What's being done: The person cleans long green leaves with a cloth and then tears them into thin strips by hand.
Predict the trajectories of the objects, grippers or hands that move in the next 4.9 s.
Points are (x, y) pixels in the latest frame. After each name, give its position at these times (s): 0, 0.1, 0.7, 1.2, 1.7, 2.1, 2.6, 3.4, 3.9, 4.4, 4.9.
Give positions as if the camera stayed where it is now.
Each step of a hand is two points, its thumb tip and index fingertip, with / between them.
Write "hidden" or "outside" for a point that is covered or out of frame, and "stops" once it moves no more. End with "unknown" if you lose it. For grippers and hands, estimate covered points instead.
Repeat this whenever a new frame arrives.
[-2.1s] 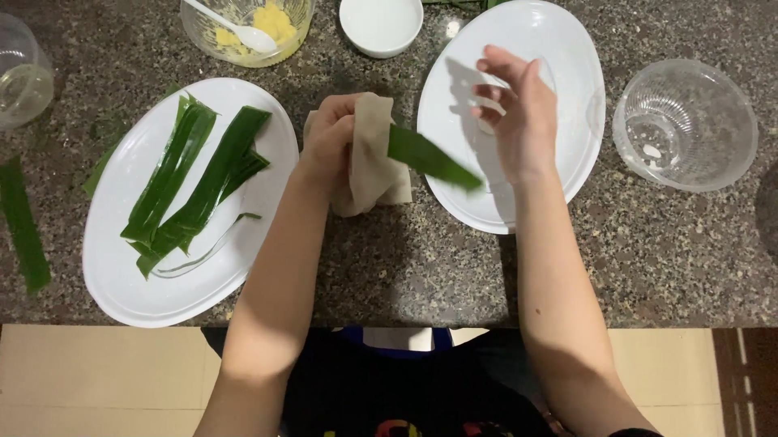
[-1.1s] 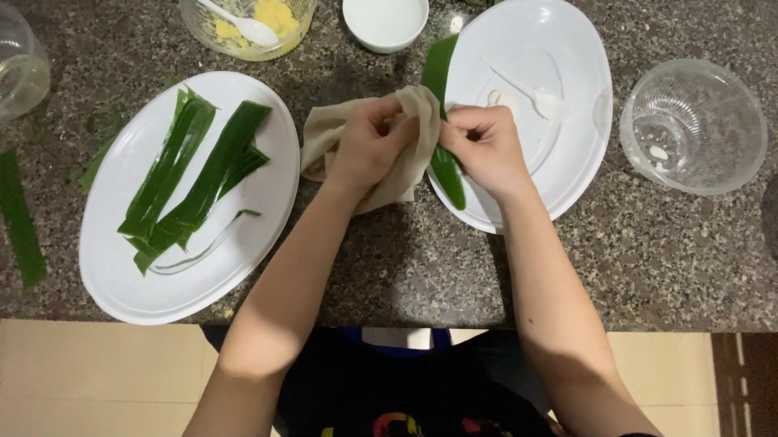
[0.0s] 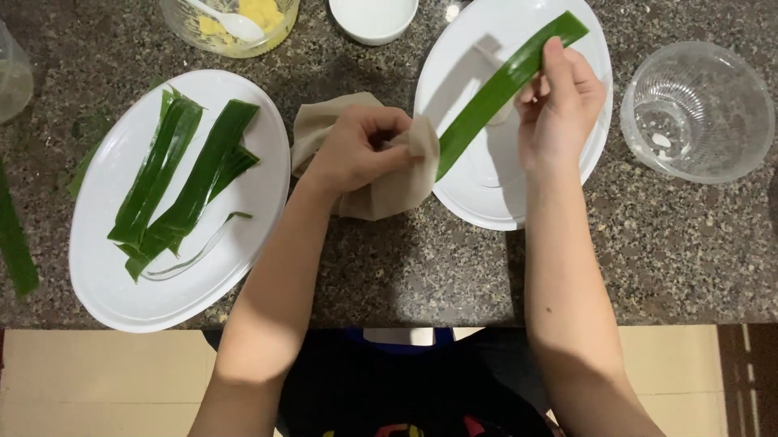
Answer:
beige cloth: (383, 170) (380, 164) (370, 140) (365, 148) stops
long green leaf piece: (504, 85) (497, 82) (476, 55) (544, 27) (433, 116) (194, 127) (175, 150) hidden hidden hidden hidden
wide green leaf piece: hidden hidden hidden hidden hidden hidden hidden (221, 171) (223, 186) (399, 186) (450, 73)
narrow green leaf piece: hidden hidden hidden hidden hidden hidden hidden hidden (215, 144) (198, 185) (198, 185)
left hand: (421, 147)/(415, 153) (414, 134)/(410, 147) (356, 77)/(343, 89) (399, 101)/(396, 75) (394, 99)/(396, 85) (202, 149)/(174, 126) (207, 201)/(185, 176) (232, 220)/(207, 197) (198, 185)/(191, 193) (354, 143)/(355, 143) (367, 113)/(352, 78)
right hand: (551, 45)/(547, 87) (539, 47)/(537, 92) (520, 50)/(509, 67) (544, 47)/(532, 53) (464, 101)/(450, 68) (586, 53)/(495, 57) (590, 49)/(571, 9) (590, 51)/(598, 10) (595, 46)/(571, 4) (469, 118)/(458, 152) (439, 114)/(490, 139)

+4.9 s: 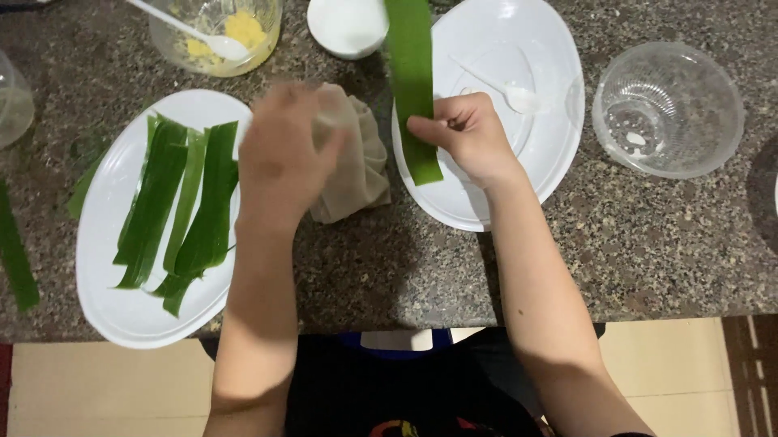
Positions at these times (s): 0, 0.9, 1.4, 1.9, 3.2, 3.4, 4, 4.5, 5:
beige cloth: (350, 152) (346, 122) (354, 145) (363, 151) (362, 148) (359, 145) (353, 143) (312, 126) (350, 154)
wide green leaf piece: (413, 85) (407, 84) (399, 93) (396, 87) (412, 90) (419, 107) (410, 162) (396, 128) (380, 107)
white oval plate: (489, 113) (489, 113) (489, 113) (489, 113) (489, 113) (489, 113) (489, 113) (474, 111) (472, 115)
left hand: (338, 126)/(324, 94) (327, 119)/(328, 93) (381, 143)/(395, 136) (385, 144)/(396, 117) (379, 145)/(379, 149) (369, 142)/(359, 147) (361, 124)/(352, 127) (313, 91)/(270, 84) (354, 110)/(322, 104)
right hand: (407, 124)/(455, 145) (395, 126)/(432, 151) (394, 135)/(419, 156) (392, 131)/(420, 153) (398, 117)/(433, 153) (424, 119)/(421, 153) (384, 158)/(403, 187) (399, 159)/(406, 175) (387, 148)/(425, 166)

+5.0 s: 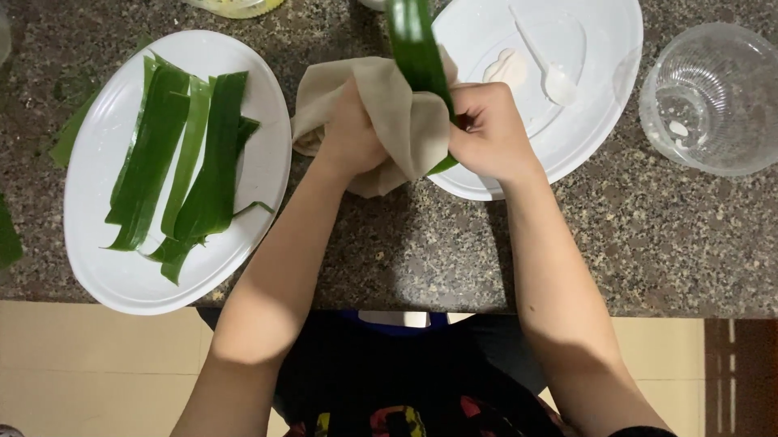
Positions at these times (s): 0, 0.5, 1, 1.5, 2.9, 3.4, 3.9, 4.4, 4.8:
beige cloth: (383, 119) (352, 98) (343, 84) (346, 86) (354, 93) (388, 109) (341, 86) (293, 62) (353, 84)
wide green leaf piece: (423, 67) (389, 80) (392, 73) (392, 65) outside (421, 26) (358, 47) (361, 59) (457, 31)
left hand: (394, 68)/(357, 58) (370, 64)/(342, 60) (376, 71)/(352, 71) (384, 76)/(364, 84) (385, 78)/(382, 84) (422, 103)/(416, 107) (382, 91)/(378, 94) (343, 89)/(341, 93) (389, 100)/(384, 103)
right hand: (425, 116)/(465, 140) (407, 124)/(433, 159) (413, 104)/(449, 137) (412, 103)/(444, 137) (577, 24)/(573, 40) (418, 105)/(438, 118) (404, 125)/(408, 130) (414, 108)/(420, 108) (443, 73)/(442, 86)

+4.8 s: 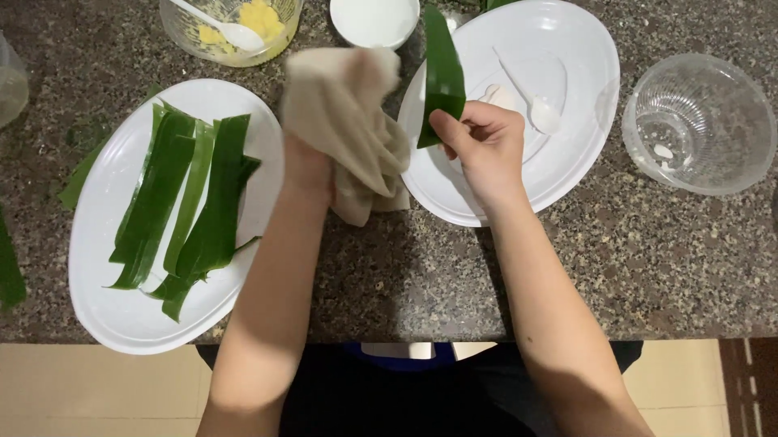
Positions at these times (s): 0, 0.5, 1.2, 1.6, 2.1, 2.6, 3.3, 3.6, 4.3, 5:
beige cloth: (346, 127) (377, 150) (280, 115) (371, 150) (388, 157) (384, 156) (395, 159) (390, 161) (387, 159) (349, 190)
wide green leaf piece: (442, 75) (364, 78) (352, 101) (446, 63) (435, 76) (525, 49) (158, 180) (153, 199) stops
narrow green leaf piece: (192, 194) (192, 194) (192, 194) (192, 194) (192, 194) (192, 194) (192, 194) (172, 179) (173, 245) (274, 117)
left hand: (381, 141)/(377, 143) (394, 123)/(387, 134) (325, 127)/(314, 119) (380, 156)/(368, 132) (400, 142)/(364, 165) (395, 142)/(378, 151) (403, 137)/(378, 154) (395, 139)/(368, 156) (396, 130)/(376, 151) (377, 127)/(362, 133)
right hand: (431, 114)/(431, 125) (399, 156)/(411, 164) (402, 159)/(404, 161) (428, 114)/(421, 128) (424, 104)/(419, 138) (541, 58)/(533, 86) (142, 238)/(175, 240) (192, 264)/(202, 249) (200, 197)/(199, 215) (248, 98)/(244, 91)

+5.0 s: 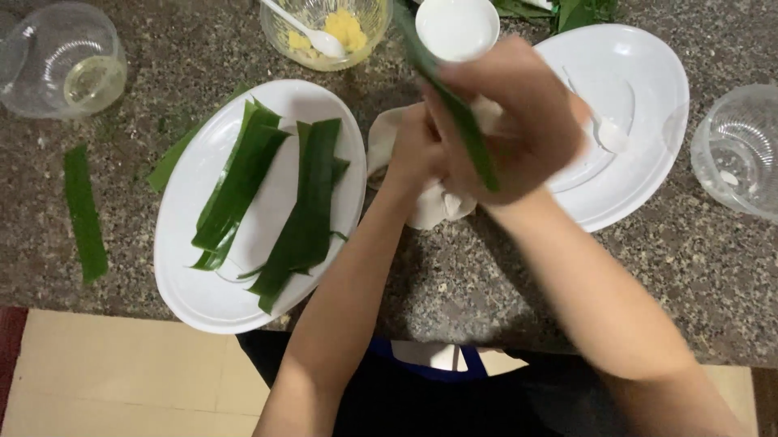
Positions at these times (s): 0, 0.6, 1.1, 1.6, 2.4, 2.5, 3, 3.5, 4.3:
beige cloth: (428, 188) (459, 146) (447, 138) (401, 114) (470, 157) (474, 159) (469, 164) (436, 166) (436, 175)
narrow green leaf piece: (452, 103) (508, 63) (452, 60) (456, 113) (541, 51) (569, 70) (689, 35) (578, 96) (504, 186)
left hand: (464, 130)/(447, 135) (473, 147)/(468, 148) (469, 137)/(464, 142) (416, 92)/(415, 91) (462, 157)/(444, 158) (474, 168)/(454, 165) (484, 151)/(473, 156) (414, 127)/(433, 105) (508, 127)/(510, 116)
right hand: (439, 85)/(425, 80) (498, 134)/(496, 145) (480, 144)/(487, 152) (491, 157)/(501, 163) (524, 131)/(521, 119) (541, 116)/(536, 101) (734, 37)/(719, 57) (587, 94)/(583, 98) (516, 141)/(518, 145)

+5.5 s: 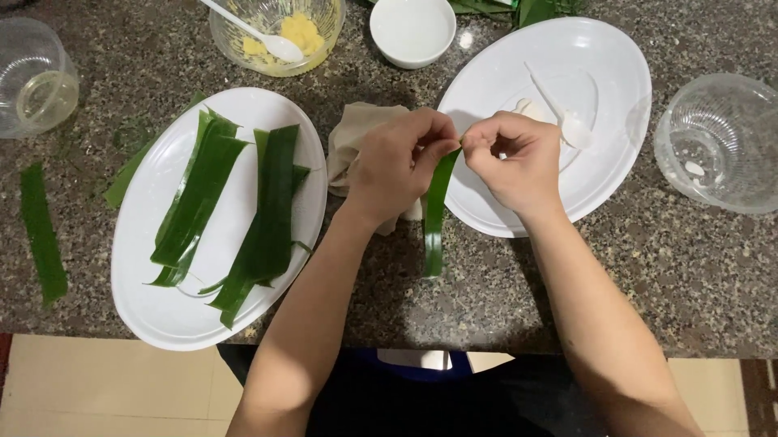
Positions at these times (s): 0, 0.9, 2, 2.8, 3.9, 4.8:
narrow green leaf piece: (436, 206) (338, 141) (430, 217) (423, 216) (243, 172) (379, 205)
thin green leaf strips: hidden (527, 105) (495, 214) (491, 221) (566, 177) (566, 205)
left hand: (453, 138)/(454, 141) (272, 84)/(292, 88) (444, 142)/(447, 131) (450, 144)/(414, 161) (251, 114)/(236, 142) (370, 134)/(334, 139)
right hand: (477, 142)/(465, 142) (596, 72)/(598, 83) (457, 136)/(457, 134) (457, 140)/(459, 143) (572, 84)/(577, 97) (607, 70)/(575, 81)

